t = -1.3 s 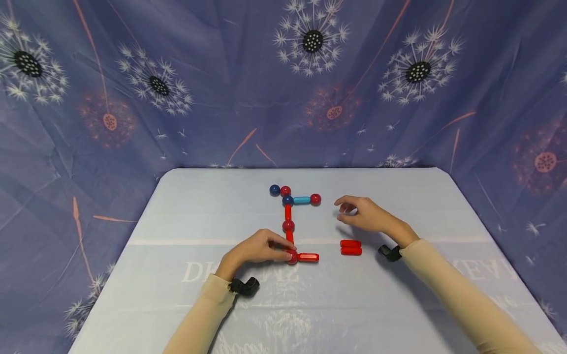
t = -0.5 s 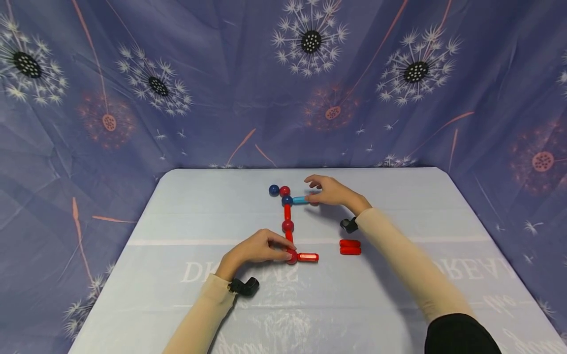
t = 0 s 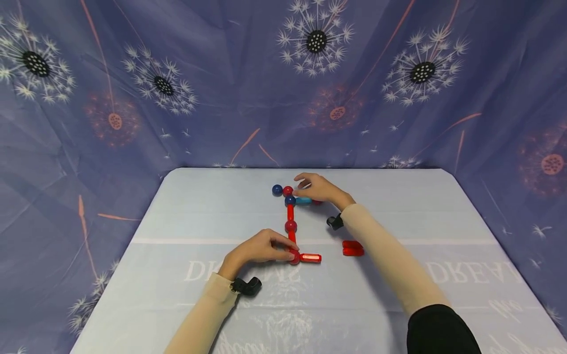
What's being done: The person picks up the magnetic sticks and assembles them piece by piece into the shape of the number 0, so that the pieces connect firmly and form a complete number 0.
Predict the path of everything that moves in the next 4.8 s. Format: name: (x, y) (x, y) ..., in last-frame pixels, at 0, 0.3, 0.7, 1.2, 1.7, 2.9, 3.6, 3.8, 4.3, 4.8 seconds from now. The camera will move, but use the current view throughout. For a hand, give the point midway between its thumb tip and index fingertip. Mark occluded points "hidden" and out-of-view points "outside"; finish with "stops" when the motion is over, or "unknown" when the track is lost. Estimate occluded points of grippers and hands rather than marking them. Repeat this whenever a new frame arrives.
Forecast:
red magnetic ball: (288, 191) (288, 191) (287, 190) (287, 190) (290, 189) (317, 207) (324, 228) (326, 233) (326, 248) (328, 256)
right hand: (294, 187) (291, 186) (288, 188) (286, 189) (289, 189) (319, 209) (328, 230) (329, 235) (329, 252) (333, 259)

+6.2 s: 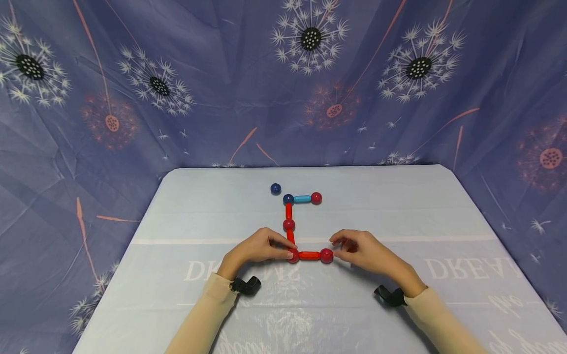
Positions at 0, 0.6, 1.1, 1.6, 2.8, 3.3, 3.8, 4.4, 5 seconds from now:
red magnetic stick: hidden (351, 242) (348, 238) (347, 236) (334, 232) (332, 232) (327, 232) (324, 236) (323, 238)
right hand: (335, 252) (348, 241) (345, 240) (343, 239) (332, 231) (332, 228) (329, 228) (325, 231) (324, 235)

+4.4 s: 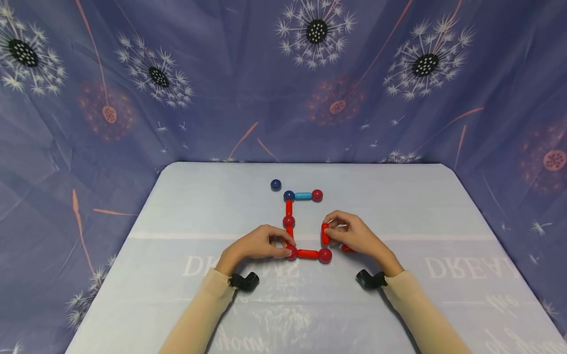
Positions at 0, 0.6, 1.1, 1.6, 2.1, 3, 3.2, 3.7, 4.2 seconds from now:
left hand: (292, 252) (292, 252) (292, 253) (292, 254) (292, 253) (277, 221) (273, 206) (274, 186) (278, 185)
right hand: (326, 229) (325, 233) (323, 232) (324, 234) (324, 244) (325, 255) stops

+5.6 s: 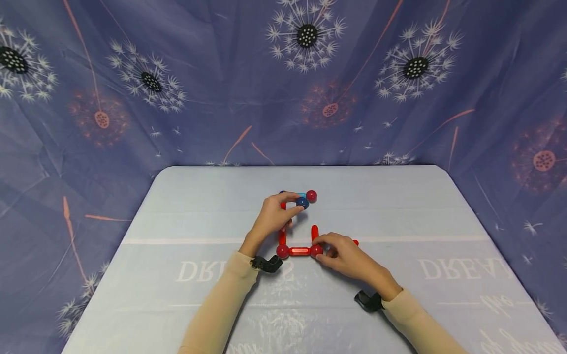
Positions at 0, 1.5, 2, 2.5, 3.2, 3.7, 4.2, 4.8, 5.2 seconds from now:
dark blue magnetic ball: (302, 203) (314, 219) stops
red magnetic stick: (355, 242) (355, 242) (355, 242) (355, 242) (355, 242) (355, 242) (355, 242) (349, 245) (335, 231)
left hand: (302, 204) (315, 220) (307, 207) (286, 198) (283, 219) stops
right hand: (315, 255) (315, 254) (315, 254) (315, 254) (316, 254) (326, 245) (341, 247) (342, 252) (331, 228)

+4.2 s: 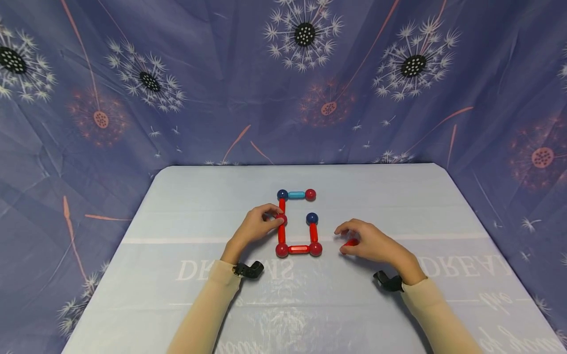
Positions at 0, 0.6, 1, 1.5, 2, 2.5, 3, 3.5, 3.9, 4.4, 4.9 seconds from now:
red magnetic stick: (350, 243) (348, 243) (334, 230) (325, 207) (316, 199) (313, 201) stops
right hand: (340, 245) (341, 250) (330, 227) (324, 202) (318, 192) (315, 195) (312, 197) (312, 199) stops

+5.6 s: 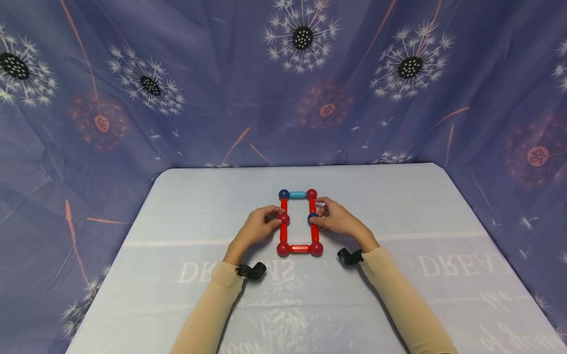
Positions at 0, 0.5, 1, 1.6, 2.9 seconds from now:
red magnetic ball: (316, 249) (317, 245) (317, 237) (316, 227) (315, 220)
red magnetic stick: (315, 234) (316, 230) (315, 223) (314, 215) (314, 208)
dark blue magnetic ball: (313, 218) (313, 216) (312, 209) (312, 201) (313, 195)
red magnetic stick: (312, 206) (312, 203) (311, 197) (312, 190) (312, 184)
magnetic stick and ball assembly: (284, 219) (285, 217) (284, 210) (285, 202) (286, 196)
left hand: (282, 219) (285, 217) (284, 210) (284, 200) (283, 196)
right hand: (313, 212) (312, 217) (311, 209) (314, 200) (315, 194)

